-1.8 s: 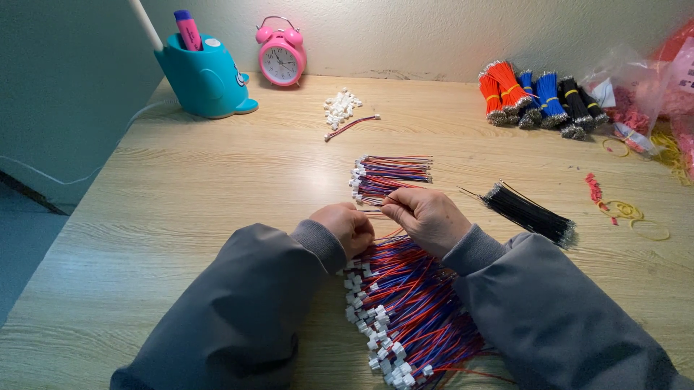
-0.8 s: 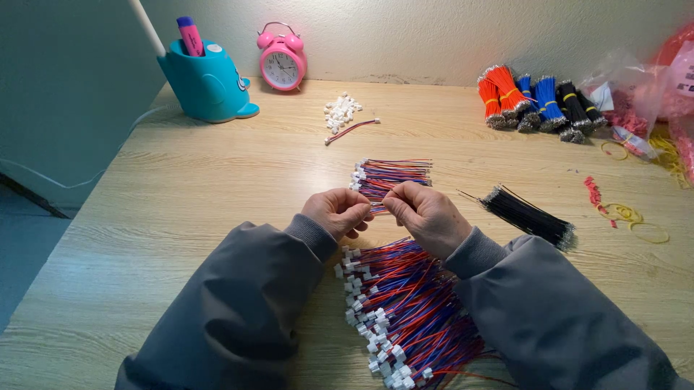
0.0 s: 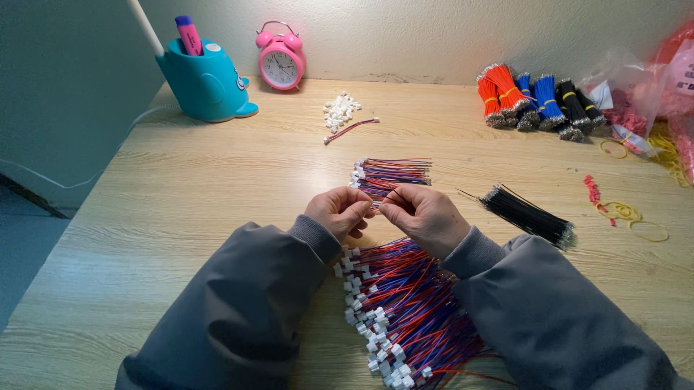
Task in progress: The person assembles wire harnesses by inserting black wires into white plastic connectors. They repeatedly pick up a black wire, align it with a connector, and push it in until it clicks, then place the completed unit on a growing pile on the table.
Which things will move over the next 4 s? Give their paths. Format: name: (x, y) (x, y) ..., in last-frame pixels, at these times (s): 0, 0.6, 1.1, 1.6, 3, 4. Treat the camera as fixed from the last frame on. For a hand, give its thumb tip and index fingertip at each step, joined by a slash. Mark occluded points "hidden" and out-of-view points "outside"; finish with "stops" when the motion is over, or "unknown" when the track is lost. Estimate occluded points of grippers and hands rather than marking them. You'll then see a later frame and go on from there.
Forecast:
white connector with red and blue wires: hidden hidden hidden hidden (369, 251) (375, 214)
small bunch of black wires: (388, 198) (389, 199) (391, 201) (390, 201) (378, 229) (382, 210)
left hand: (370, 205)/(368, 202) (365, 197)/(371, 194) (367, 204)/(369, 198) (369, 206)/(371, 200) (345, 255)/(355, 248) (370, 214)/(368, 206)
right hand: (382, 206)/(384, 210) (387, 204)/(388, 205) (386, 209)/(388, 210) (385, 207)/(386, 210) (381, 236)/(379, 236) (381, 211)/(375, 216)

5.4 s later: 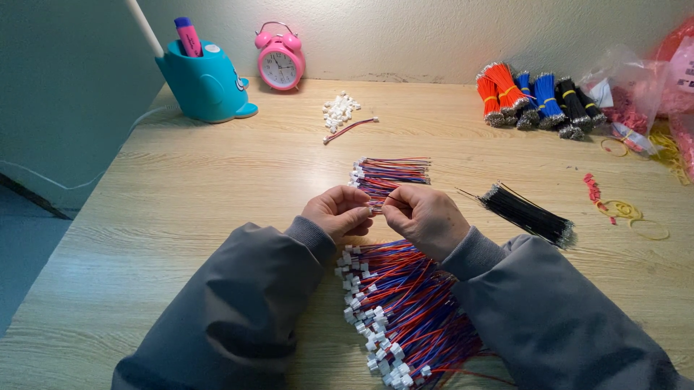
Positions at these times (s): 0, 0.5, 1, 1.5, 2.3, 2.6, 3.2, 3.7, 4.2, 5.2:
white connector with red and blue wires: hidden hidden hidden (370, 243) (372, 210) (373, 211) (373, 211) (373, 211) (374, 211) (391, 211)
small bunch of black wires: (387, 203) (386, 200) (382, 189) (372, 226) (379, 208) (380, 210) (381, 210) (379, 209) (378, 208) hidden
left hand: (369, 213)/(368, 199) (375, 211)/(373, 198) (354, 204)/(356, 188) (357, 249)/(356, 239) (360, 209)/(367, 205) (361, 209)/(368, 205) (362, 210)/(369, 206) (363, 209)/(368, 205) (366, 211)/(371, 206) (358, 203)/(354, 185)
right hand: (385, 207)/(386, 210) (383, 210)/(384, 214) (381, 197)/(374, 193) (378, 228)/(378, 229) (382, 207)/(380, 209) (383, 210)/(383, 211) (382, 207)/(384, 212) (381, 209)/(382, 214) (379, 209)/(379, 213) (505, 211)/(510, 202)

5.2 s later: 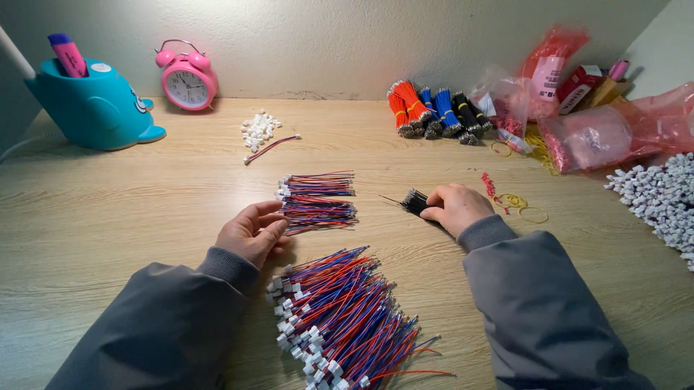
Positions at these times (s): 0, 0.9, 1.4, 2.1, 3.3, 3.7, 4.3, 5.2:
white connector with red and blue wires: hidden hidden hidden (312, 262) (303, 234) stops
small bunch of black wires: hidden (428, 174) (428, 177) (324, 223) (320, 217) stops
left hand: (287, 222)/(281, 203) (287, 217)/(285, 201) (290, 221)/(290, 205) (295, 268)/(295, 256) (293, 236)/(291, 227) stops
right hand: (424, 212)/(428, 204) (428, 174)/(428, 176) (417, 180)/(415, 191) (309, 232)/(310, 236) (312, 228)/(313, 226) stops

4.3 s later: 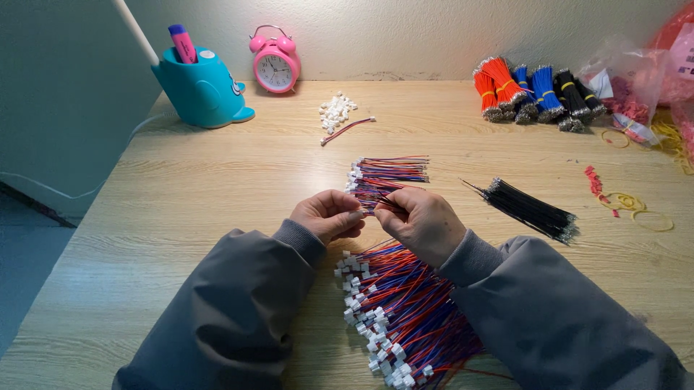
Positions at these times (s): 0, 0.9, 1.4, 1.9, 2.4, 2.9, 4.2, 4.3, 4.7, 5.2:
white connector with red and blue wires: hidden hidden hidden hidden hidden hidden (372, 251) (372, 250) (366, 220) (368, 218)
small bunch of black wires: (390, 204) (391, 202) (391, 203) (390, 204) (388, 204) (388, 204) (386, 215) (387, 218) (389, 212) (390, 205)
left hand: (360, 216)/(357, 206) (362, 216)/(359, 205) (365, 215)/(361, 202) (368, 217)/(364, 201) (367, 216)/(364, 200) (369, 217)/(367, 199) (352, 258)/(352, 250) (352, 254)/(353, 248) (353, 215)/(358, 210) (358, 210)/(363, 209)

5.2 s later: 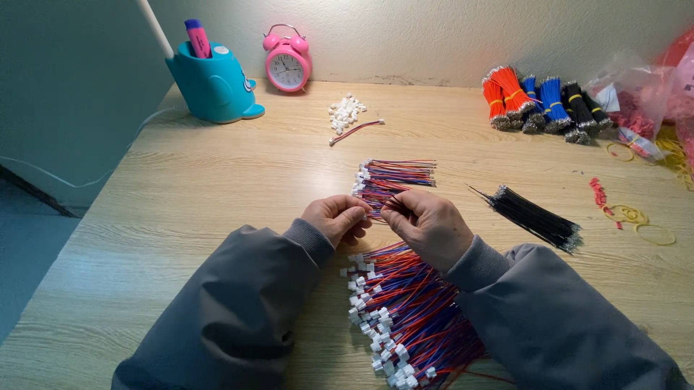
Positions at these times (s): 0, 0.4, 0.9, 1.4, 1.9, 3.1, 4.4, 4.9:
white connector with red and blue wires: (375, 219) (378, 218) (379, 219) (379, 216) (385, 231) stops
small bunch of black wires: (398, 207) (398, 208) (398, 209) (395, 209) (409, 179) (391, 214) (398, 210) (400, 211)
left hand: (364, 211)/(369, 210) (365, 210)/(370, 208) (369, 213)/(375, 210) (372, 212)/(375, 209) (364, 242)/(365, 220) (371, 218)/(371, 211) stops
right hand: (388, 211)/(385, 214) (389, 213)/(389, 216) (388, 215)/(392, 222) (384, 213)/(384, 218) (409, 185)/(404, 186) (379, 214)/(378, 221) (387, 212)/(388, 214) (388, 214)/(390, 217)

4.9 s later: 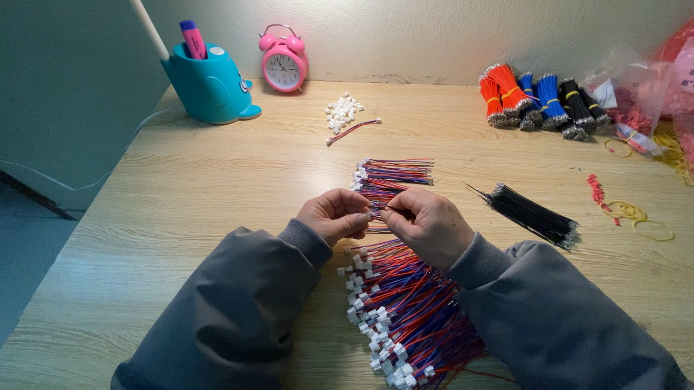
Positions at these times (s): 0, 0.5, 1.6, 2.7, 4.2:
small bunch of black wires: (397, 210) (397, 211) (415, 170) (411, 176) (385, 216)
left hand: (369, 218)/(366, 202) (372, 218)/(367, 201) (359, 211)/(359, 199) (364, 215)/(363, 203) (351, 249)/(349, 233)
right hand: (385, 213)/(387, 216) (386, 214)/(390, 218) (416, 169)/(409, 168) (409, 174)/(403, 172) (382, 216)/(383, 218)

